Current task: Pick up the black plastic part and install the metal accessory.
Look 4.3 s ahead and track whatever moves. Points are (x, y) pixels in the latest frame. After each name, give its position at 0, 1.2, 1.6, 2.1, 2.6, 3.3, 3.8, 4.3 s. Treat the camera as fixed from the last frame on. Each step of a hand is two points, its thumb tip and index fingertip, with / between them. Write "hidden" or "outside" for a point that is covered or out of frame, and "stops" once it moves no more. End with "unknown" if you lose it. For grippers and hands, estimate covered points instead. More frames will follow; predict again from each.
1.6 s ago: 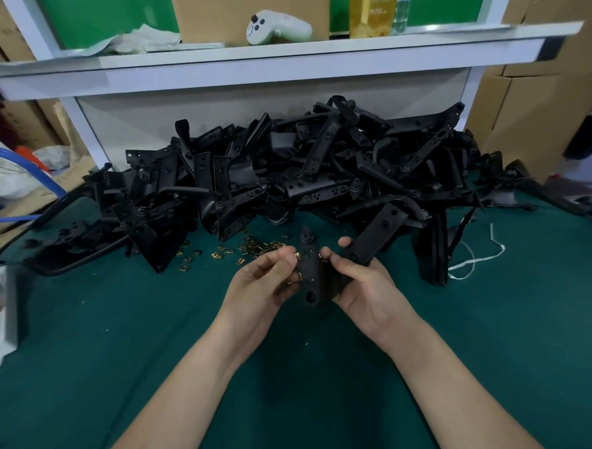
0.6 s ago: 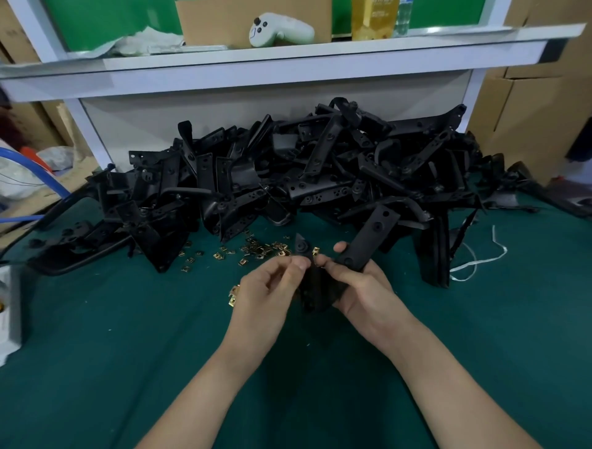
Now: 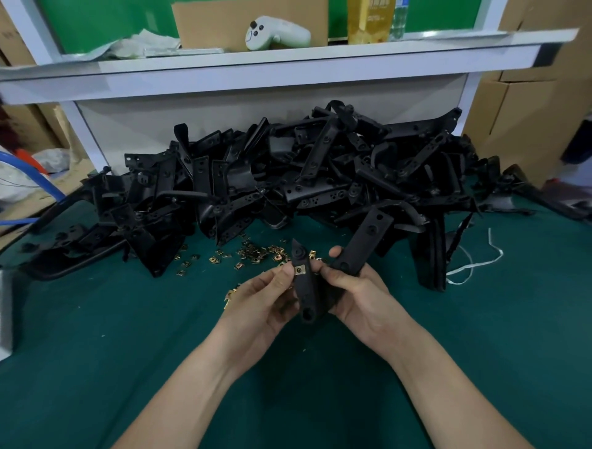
black angled plastic bracket: (335, 278) (341, 275) (341, 274) (341, 274) (341, 274) (347, 267) stops
brass clip nut: (300, 269) (307, 263) (306, 262) (307, 261) (307, 261) (315, 250) stops
brass clip nut: hidden (279, 275) (266, 250) (271, 252) (275, 256) (282, 260) (304, 276) (307, 278)
left hand: (290, 268)/(310, 265) (276, 273)/(268, 275) (257, 251)/(268, 245) (265, 255)/(271, 244) (274, 265)/(279, 247) (281, 264)/(292, 256) (298, 283)/(307, 270) (302, 284)/(312, 269)
right hand: (319, 270)/(325, 252) (328, 267)/(335, 250) (329, 266)/(335, 249) (329, 265)/(335, 248) (329, 265)/(336, 248) (337, 256)/(343, 239) stops

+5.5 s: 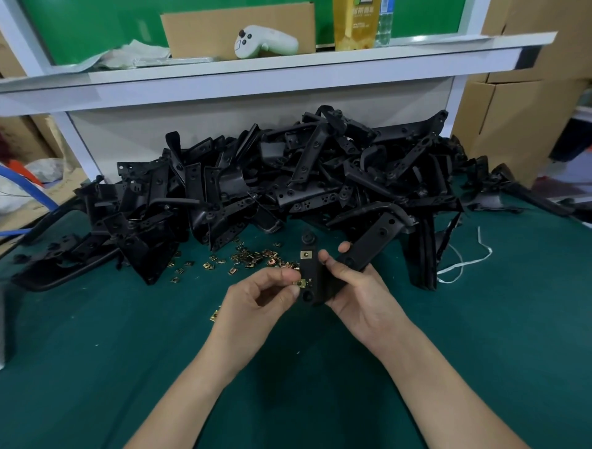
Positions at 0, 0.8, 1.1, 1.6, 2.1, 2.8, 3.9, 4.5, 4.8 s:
black angled plastic bracket: (339, 272) (333, 270) (329, 273) (327, 274) (326, 271) (323, 270) (307, 297) (307, 286) (283, 229)
brass clip nut: (306, 255) (299, 255) (294, 256) (292, 257) (297, 249) (294, 247) (314, 261) stops
brass clip nut: (302, 283) (290, 282) (286, 284) (290, 285) (289, 276) (285, 274) (282, 265) (279, 257) (276, 266)
left hand: (295, 290)/(300, 280) (317, 285)/(303, 303) (307, 285)/(295, 306) (306, 285)/(290, 310) (304, 279)/(288, 302) (298, 276)/(297, 282) (286, 273)/(286, 254) (290, 265)/(281, 243) (273, 272)/(275, 271)
right hand: (325, 262)/(334, 247) (322, 261)/(332, 248) (316, 262)/(327, 250) (315, 263)/(326, 250) (315, 261)/(324, 250) (312, 262)/(314, 248) (298, 277)/(303, 252) (301, 266)/(306, 247) (306, 270)/(304, 263)

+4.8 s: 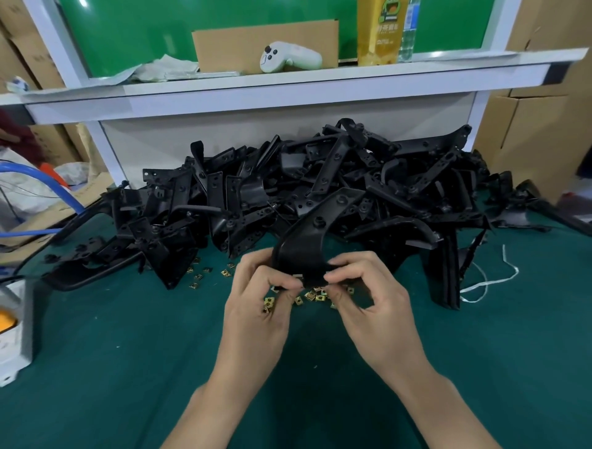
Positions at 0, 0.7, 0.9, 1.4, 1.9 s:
black angled plastic bracket: (305, 241) (306, 249) (322, 293) (323, 302) (377, 316)
brass clip nut: (298, 278) (296, 271) (295, 268) (297, 273) (345, 289)
left hand: (294, 283)/(297, 283) (304, 284)/(301, 273) (305, 279)/(295, 248) (304, 280)/(297, 262) (356, 298)/(350, 283)
right hand: (327, 283)/(326, 276) (331, 283)/(340, 282) (329, 277)/(336, 250) (330, 275)/(330, 257) (375, 273)/(370, 273)

